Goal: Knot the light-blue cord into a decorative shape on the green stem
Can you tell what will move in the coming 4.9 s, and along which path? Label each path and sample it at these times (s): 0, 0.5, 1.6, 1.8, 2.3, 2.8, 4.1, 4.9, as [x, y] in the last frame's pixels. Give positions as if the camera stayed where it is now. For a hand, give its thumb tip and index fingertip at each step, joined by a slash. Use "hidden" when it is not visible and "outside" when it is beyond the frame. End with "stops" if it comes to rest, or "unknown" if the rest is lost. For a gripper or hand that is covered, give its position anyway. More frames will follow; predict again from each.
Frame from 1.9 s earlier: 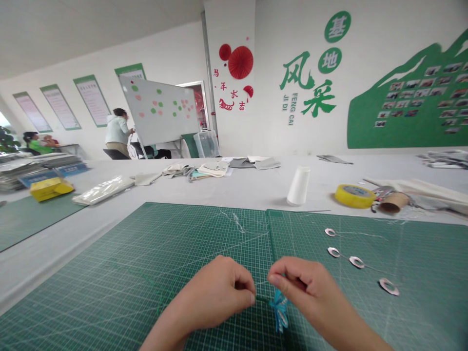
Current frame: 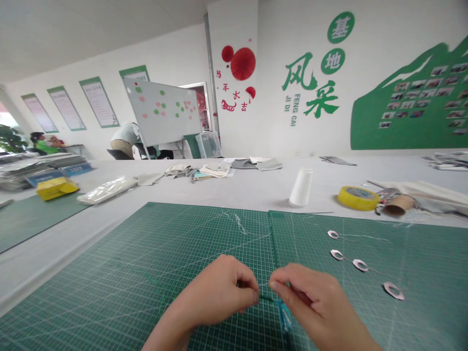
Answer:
light-blue cord ornament on green stem: [282, 307] [270, 251] [277, 256] [276, 256] [263, 235] [264, 237] [288, 255] [289, 253]
left hand: [253, 300]/[256, 315] [252, 261]/[252, 268] [259, 263]/[259, 276] [261, 266]/[254, 274] [251, 247]/[247, 257] [251, 248]/[247, 259] [278, 267]/[273, 279] [270, 267]/[266, 272]
right hand: [274, 283]/[271, 298] [270, 287]/[262, 298] [268, 281]/[260, 292] [266, 282]/[263, 296] [297, 248]/[296, 261] [316, 239]/[312, 248] [278, 266]/[280, 271] [276, 263]/[277, 269]

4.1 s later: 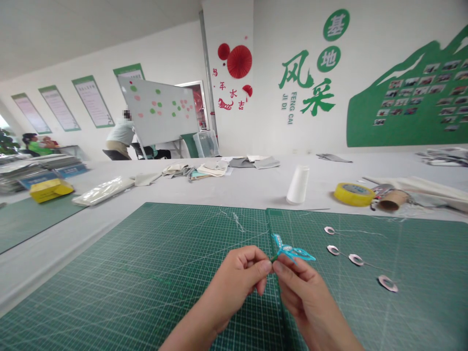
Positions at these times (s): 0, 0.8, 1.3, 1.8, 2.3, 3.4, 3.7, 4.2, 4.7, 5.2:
light-blue cord ornament on green stem: [284, 251] [285, 249] [293, 278] [293, 314] [276, 293] [274, 254] [289, 302] [284, 325] [266, 264] [267, 245]
left hand: [274, 263]/[269, 275] [267, 263]/[263, 269] [265, 283]/[261, 286] [259, 309]/[258, 311] [246, 287]/[245, 298] [251, 265]/[245, 270] [256, 301]/[251, 303] [251, 316]/[249, 320] [243, 270]/[242, 279] [247, 257]/[243, 264]
right hand: [274, 262]/[276, 267] [272, 259]/[274, 265] [267, 278]/[268, 283] [267, 275]/[271, 284] [269, 271]/[269, 283] [264, 274]/[263, 290] [263, 270]/[267, 286] [266, 276]/[271, 291] [265, 284]/[262, 297] [264, 275]/[264, 290]

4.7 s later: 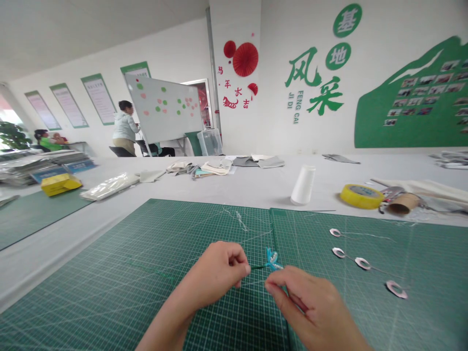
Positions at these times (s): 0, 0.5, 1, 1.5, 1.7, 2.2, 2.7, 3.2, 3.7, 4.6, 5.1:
light-blue cord ornament on green stem: [271, 263] [272, 244] [302, 337] [275, 290] [273, 269] [272, 247] [299, 316] [290, 323] [271, 255] [299, 336] [286, 330]
left hand: [247, 269]/[246, 277] [252, 256]/[248, 263] [264, 325]/[259, 323] [251, 289]/[250, 300] [248, 277]/[247, 288] [251, 255]/[248, 264] [263, 312]/[259, 312] [254, 309]/[253, 318] [248, 263]/[247, 272] [261, 325]/[256, 325] [248, 313]/[249, 323]
right hand: [271, 284]/[267, 297] [269, 274]/[269, 290] [266, 284]/[267, 297] [270, 280]/[268, 296] [268, 285]/[264, 296] [266, 275]/[263, 292] [265, 282]/[268, 297] [268, 282]/[274, 301] [271, 280]/[265, 292] [265, 283]/[269, 295] [265, 286]/[266, 301]

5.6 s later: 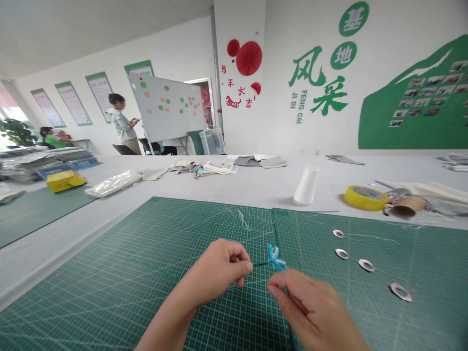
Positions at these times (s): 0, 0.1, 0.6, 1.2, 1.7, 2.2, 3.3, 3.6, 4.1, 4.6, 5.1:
light-blue cord ornament on green stem: [273, 260] [273, 253] [301, 302] [289, 320] [269, 265] [269, 244] [272, 288] [271, 259] [292, 275] [300, 336] [291, 328]
left hand: [249, 268]/[248, 278] [250, 262]/[248, 272] [264, 296]/[261, 301] [253, 308]/[254, 319] [245, 271]/[245, 283] [249, 255]/[247, 265] [250, 290]/[250, 302] [247, 266]/[247, 277] [262, 280]/[260, 288] [262, 325]/[261, 330] [254, 315]/[254, 326]
right hand: [275, 288]/[269, 300] [274, 287]/[268, 300] [270, 279]/[272, 297] [272, 279]/[273, 294] [269, 284]/[266, 296] [268, 280]/[263, 293] [271, 282]/[269, 296] [269, 287]/[264, 300] stops

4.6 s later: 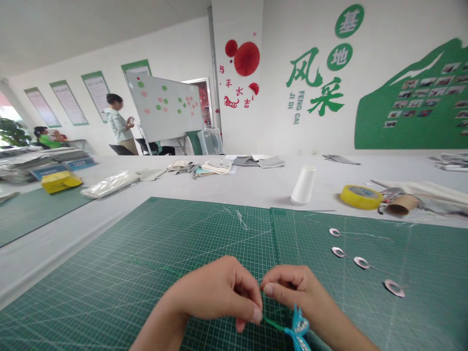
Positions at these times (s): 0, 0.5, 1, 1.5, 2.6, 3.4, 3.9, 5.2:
light-blue cord ornament on green stem: [296, 331] [288, 324] [275, 283] [266, 254] [282, 312] [280, 303] [271, 251] [270, 246]
left hand: [260, 321]/[258, 326] [252, 312]/[252, 323] [247, 290]/[247, 303] [245, 262]/[244, 272] [247, 304]/[248, 317] [248, 288]/[248, 304] [247, 261]/[250, 273] [254, 253]/[251, 265]
right hand: [262, 286]/[263, 298] [263, 283]/[265, 299] [263, 289]/[262, 304] [266, 286]/[255, 293] [268, 274]/[273, 293] [269, 275]/[265, 290] [269, 286]/[261, 296] [268, 279]/[263, 292]

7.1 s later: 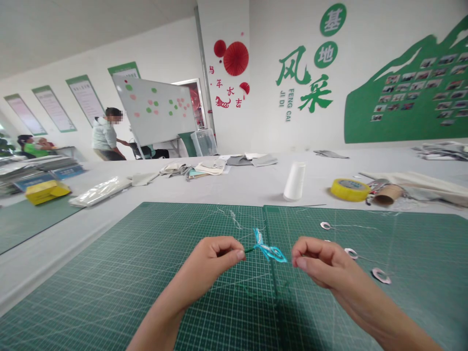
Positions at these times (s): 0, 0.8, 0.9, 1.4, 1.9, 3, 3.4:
light-blue cord ornament on green stem: [263, 248] [268, 259] [268, 260] [268, 260] [264, 253] [266, 256] [247, 223]
left hand: [246, 254]/[239, 267] [250, 263]/[245, 276] [249, 263]/[246, 277] [250, 264]/[247, 278] [247, 258]/[241, 271] [248, 261]/[244, 274] [234, 235]/[234, 247]
right hand: [290, 255]/[297, 268] [283, 251]/[284, 264] [282, 252]/[283, 266] [283, 255]/[283, 268] [288, 257]/[298, 275] [286, 248]/[291, 263] [295, 248]/[302, 262]

